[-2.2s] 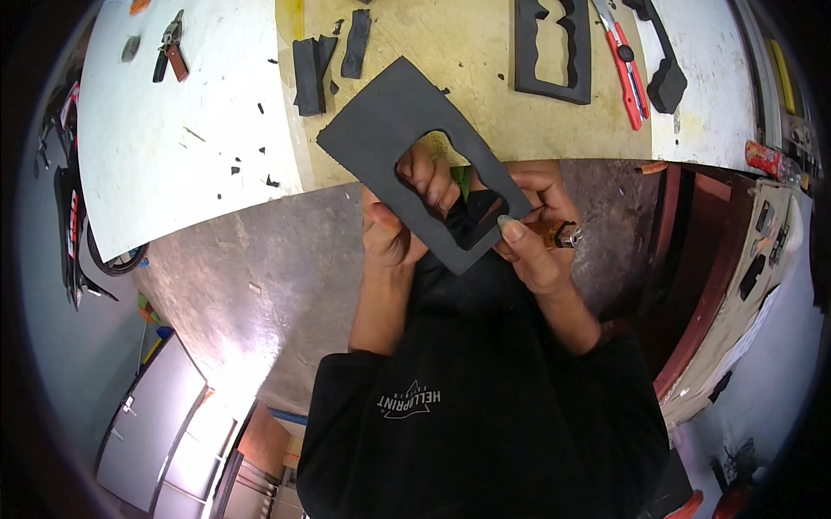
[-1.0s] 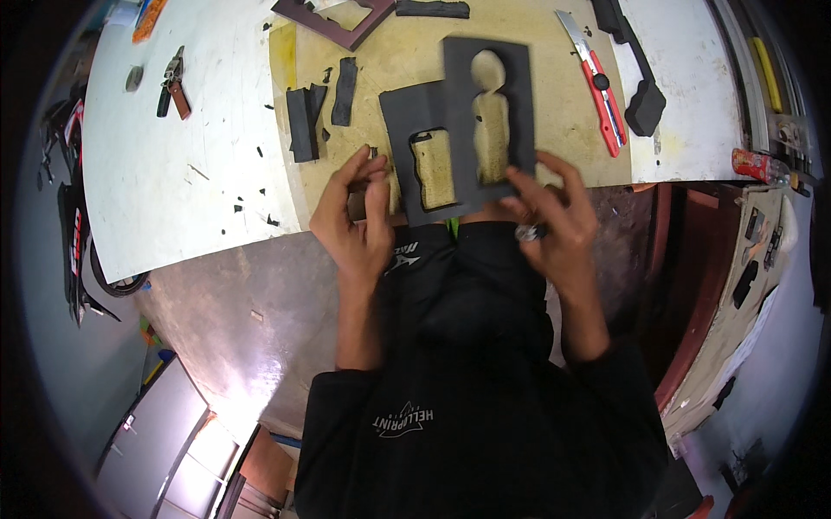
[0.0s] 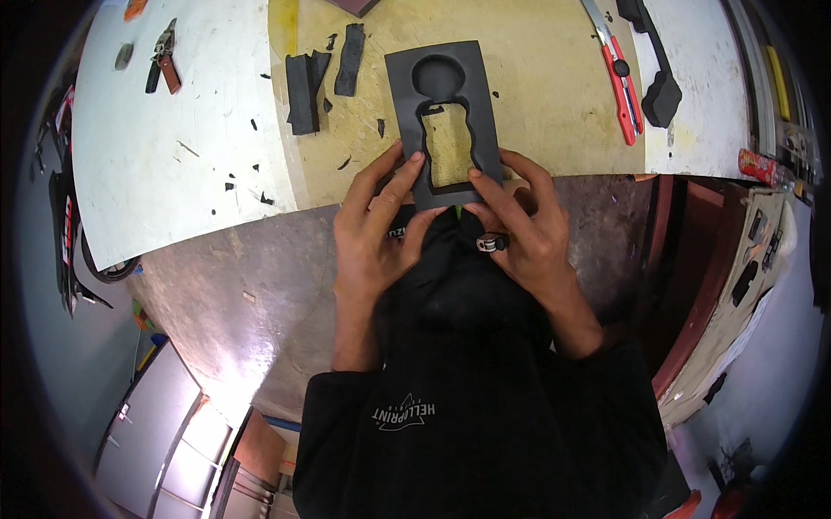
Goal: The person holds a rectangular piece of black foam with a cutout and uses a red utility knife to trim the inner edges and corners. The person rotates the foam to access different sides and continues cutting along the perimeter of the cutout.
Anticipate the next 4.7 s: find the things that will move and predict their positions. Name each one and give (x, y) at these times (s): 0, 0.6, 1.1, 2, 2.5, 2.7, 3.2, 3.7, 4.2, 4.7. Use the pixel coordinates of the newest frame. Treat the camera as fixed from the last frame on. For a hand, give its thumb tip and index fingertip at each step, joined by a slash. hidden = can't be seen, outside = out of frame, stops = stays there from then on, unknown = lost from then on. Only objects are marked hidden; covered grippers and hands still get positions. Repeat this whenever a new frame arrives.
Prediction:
black foam block with wavy rectangular cutout: (443, 131) (450, 128) (455, 127) (420, 130) (425, 129) (426, 128) (420, 128) (433, 128) (458, 127) (444, 122)
orange lighter: (492, 243) (482, 238) (482, 244) (531, 230) (548, 232) (545, 232) (532, 234) (512, 239) (497, 243) (500, 234)
left hand: (437, 204)/(423, 153) (426, 207)/(413, 155) (414, 208)/(406, 168) (437, 214)/(437, 161) (438, 214)/(443, 164) (438, 215)/(445, 166) (439, 214)/(440, 165) (435, 210)/(421, 163) (427, 209)/(401, 168) (405, 186)/(395, 170)
right hand: (470, 207)/(472, 171) (488, 205)/(469, 170) (480, 203)/(469, 174) (489, 200)/(506, 176) (509, 206)/(528, 179) (508, 205)/(530, 181) (500, 203)/(520, 181) (478, 205)/(494, 174) (460, 210)/(477, 171) (457, 204)/(473, 176)

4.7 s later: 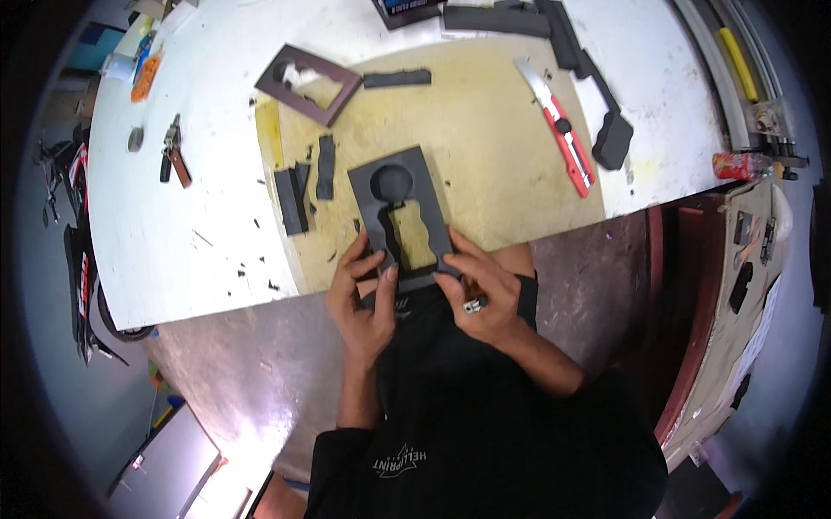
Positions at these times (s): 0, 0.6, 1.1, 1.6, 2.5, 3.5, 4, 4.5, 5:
black foam block with wavy rectangular cutout: (404, 221) (413, 218) (408, 220) (408, 219) (405, 234) (407, 236) (407, 258) (410, 264) (418, 262)
black foam block with round-topped bottle cutout: (403, 217) (410, 214) (407, 216) (408, 215) (378, 250) (411, 244) (445, 257) (451, 261) (441, 260)
orange lighter: (474, 302) (475, 301) (480, 253) (473, 232) (470, 296) (509, 275) (519, 265) stops
left hand: (389, 268)/(380, 255) (392, 264)/(382, 251) (392, 262)/(361, 221) (396, 260)/(367, 213) (346, 269)/(353, 233) (383, 284)/(355, 254) (431, 300)/(381, 271) (435, 303)/(385, 273) (430, 302)/(373, 238)
right hand: (435, 280)/(445, 254) (439, 277)/(454, 243) (445, 248)/(455, 220) (433, 229)/(442, 204) (419, 288)/(430, 227) (460, 286)/(452, 240) (475, 282)/(453, 242) (483, 286)/(453, 250) (476, 283)/(459, 242)

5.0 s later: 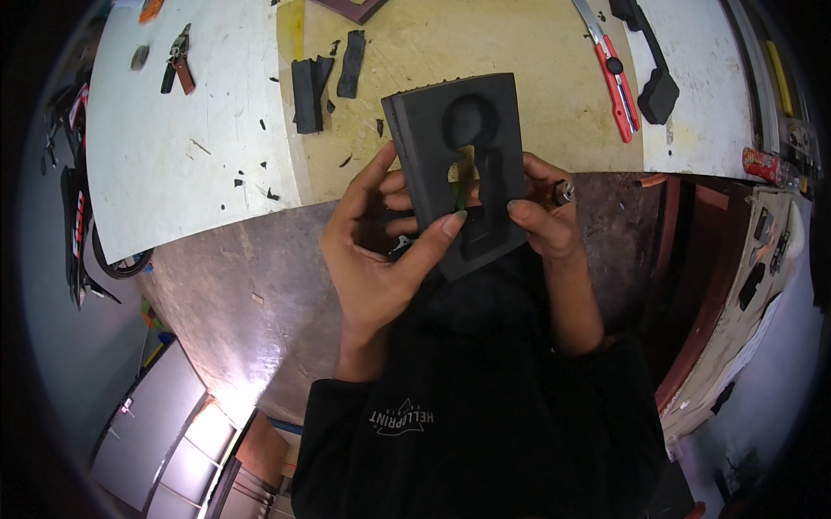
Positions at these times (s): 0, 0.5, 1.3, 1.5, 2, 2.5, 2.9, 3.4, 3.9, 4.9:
black foam block with wavy rectangular cutout: (441, 174) (446, 169) (457, 178) (488, 162) (536, 150) (546, 142) (429, 133) (437, 135) (515, 100) (511, 102)
black foam block with round-topped bottle cutout: (467, 174) (447, 174) (442, 180) (419, 163) (378, 149) (424, 135) (424, 138) (440, 137) (512, 105) (510, 106)
orange lighter: (558, 195) (544, 198) (545, 196) (562, 194) (602, 195) (622, 196) (525, 156) (524, 182) (580, 195) (560, 216)
left hand: (453, 218)/(392, 141) (424, 211)/(393, 146) (411, 204)/(413, 152) (392, 181)/(391, 152) (354, 176)/(342, 149) (392, 162)/(364, 134) (431, 221)/(382, 154) (435, 213)/(403, 161) (497, 177)/(491, 123) (478, 172)/(483, 121)
right hand: (504, 205)/(486, 160) (494, 228)/(484, 154) (511, 205)/(479, 180) (523, 194)/(491, 166) (585, 187)/(545, 152) (582, 171)/(563, 133) (470, 152)/(467, 114) (475, 159)/(486, 120) (536, 163)/(558, 115) (524, 173)/(546, 138)

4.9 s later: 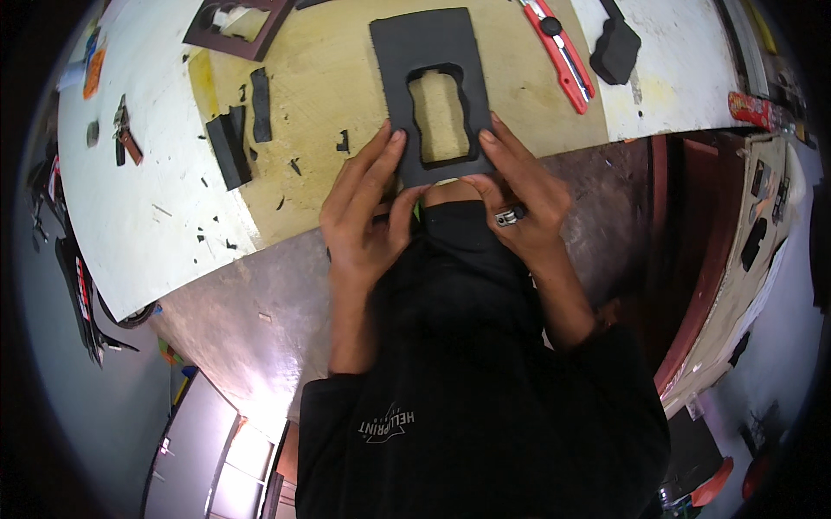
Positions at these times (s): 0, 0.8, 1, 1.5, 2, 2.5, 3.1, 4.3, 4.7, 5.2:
black foam block with wavy rectangular cutout: (432, 99) (425, 99) (434, 99) (443, 95) (445, 94) (440, 93) (424, 117) (394, 149) (359, 138) (389, 130)
black foam block with round-topped bottle cutout: (432, 104) (426, 104) (432, 105) (439, 101) (440, 102) (440, 100) (426, 125) (451, 143) (480, 108) (498, 108)
orange lighter: (510, 215) (502, 216) (511, 216) (521, 211) (525, 210) (547, 183) (548, 206) (542, 217) (576, 199) (587, 200)
left hand: (416, 181)/(402, 131) (413, 181)/(395, 139) (419, 183)/(401, 140) (430, 179)/(410, 139) (431, 182)/(414, 141) (422, 163)/(401, 133) (403, 196)/(377, 150) (378, 221)/(358, 170) (349, 219)/(317, 174) (376, 197)/(341, 160)
right hand: (465, 173)/(479, 132) (462, 173)/(473, 133) (465, 171)/(478, 133) (472, 170)/(488, 130) (473, 173)/(492, 128) (490, 149)/(499, 120) (477, 189)/(491, 143) (470, 198)/(471, 149) (532, 164)/(518, 129) (551, 165)/(530, 127)

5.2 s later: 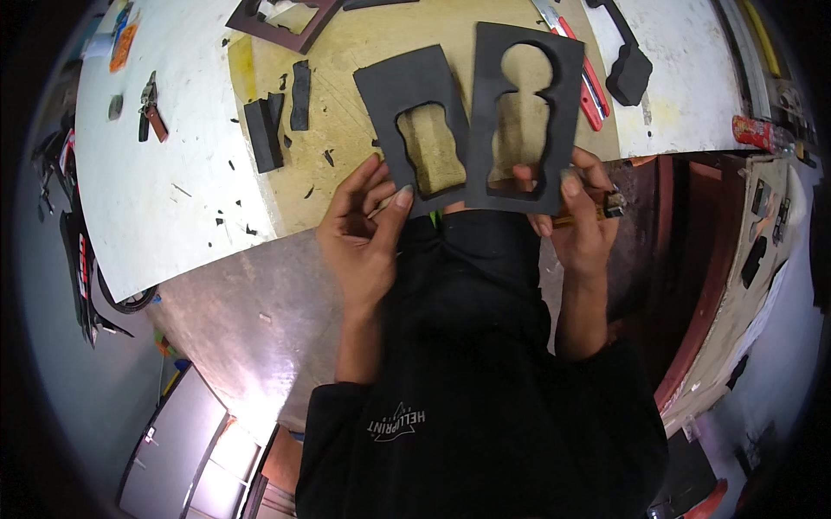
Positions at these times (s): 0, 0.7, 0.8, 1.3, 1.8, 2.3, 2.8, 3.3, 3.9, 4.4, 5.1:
black foam block with wavy rectangular cutout: (421, 132) (453, 118) (453, 118) (460, 115) stops
black foam block with round-topped bottle cutout: (525, 119) (453, 114) (453, 114) (463, 111) (468, 108) (470, 108) (469, 108) (471, 108) (469, 109) (469, 108) (461, 109)
orange lighter: (601, 208) (559, 191) (558, 198) (531, 209) (543, 205) (545, 206) (545, 201) (544, 208) (541, 208) (549, 203) (537, 206)
left hand: (403, 195)/(372, 156) (444, 198)/(421, 151) (445, 197)/(424, 152) (443, 194)/(431, 150) (449, 193)/(437, 147) (452, 195)/(441, 148) (451, 193)/(440, 149) (450, 190)/(439, 149) (452, 194)/(441, 153) (451, 193)/(441, 153) (444, 191)/(432, 158)
right hand: (570, 174)/(552, 140) (502, 160)/(512, 131) (499, 168)/(511, 133) (492, 183)/(504, 142) (499, 182)/(519, 137) (499, 181)/(525, 132) (498, 183)/(522, 136) (498, 180)/(526, 134) (497, 179)/(521, 136) (502, 176)/(524, 134) (492, 178)/(511, 138)

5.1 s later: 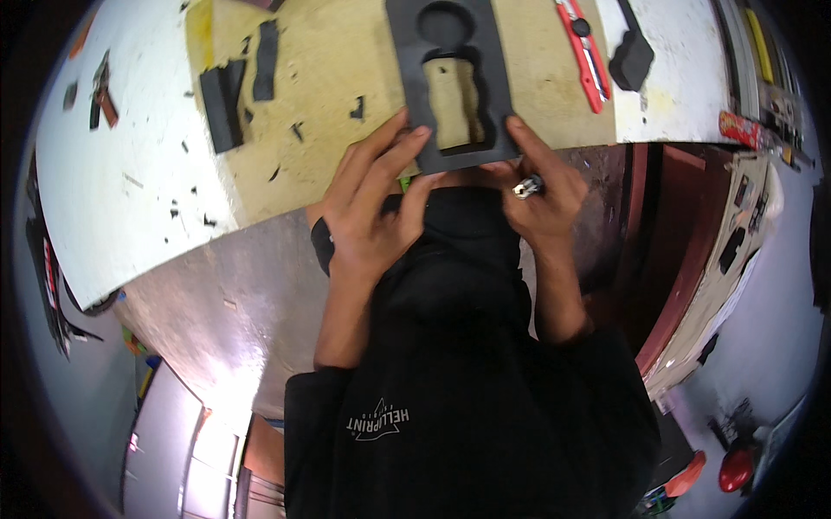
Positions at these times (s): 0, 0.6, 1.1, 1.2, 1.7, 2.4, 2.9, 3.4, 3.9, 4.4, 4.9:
black foam block with wavy rectangular cutout: (449, 82) (430, 86) (436, 83) (438, 81) (444, 82) (428, 85) (438, 84) (443, 80) (444, 80) stops
black foam block with round-topped bottle cutout: (451, 78) (425, 80) (434, 79) (437, 76) (444, 78) (422, 80) (439, 80) (443, 74) (442, 75) (447, 74) (448, 81)
orange lighter: (528, 187) (493, 195) (499, 190) (506, 188) (540, 82) (532, 91) (532, 91) (532, 91) (532, 91) (532, 91) (526, 91)
left hand: (427, 169)/(417, 131) (408, 168)/(392, 134) (405, 144)/(395, 101) (407, 146)/(399, 96) (419, 145)/(404, 96) (385, 154)/(369, 105) (417, 152)/(402, 79) (426, 148)/(413, 52) (421, 146)/(412, 49) (421, 147)/(416, 53) (420, 163)/(419, 68)
right hand: (480, 155)/(506, 113) (466, 163)/(489, 119) (469, 165)/(490, 120) (470, 169)/(496, 119) (529, 91)/(549, 62) (464, 149)/(490, 113) (480, 139)/(492, 99) (481, 135)/(492, 99) (477, 141)/(493, 107) (532, 148)/(548, 121) (549, 99)/(564, 77)

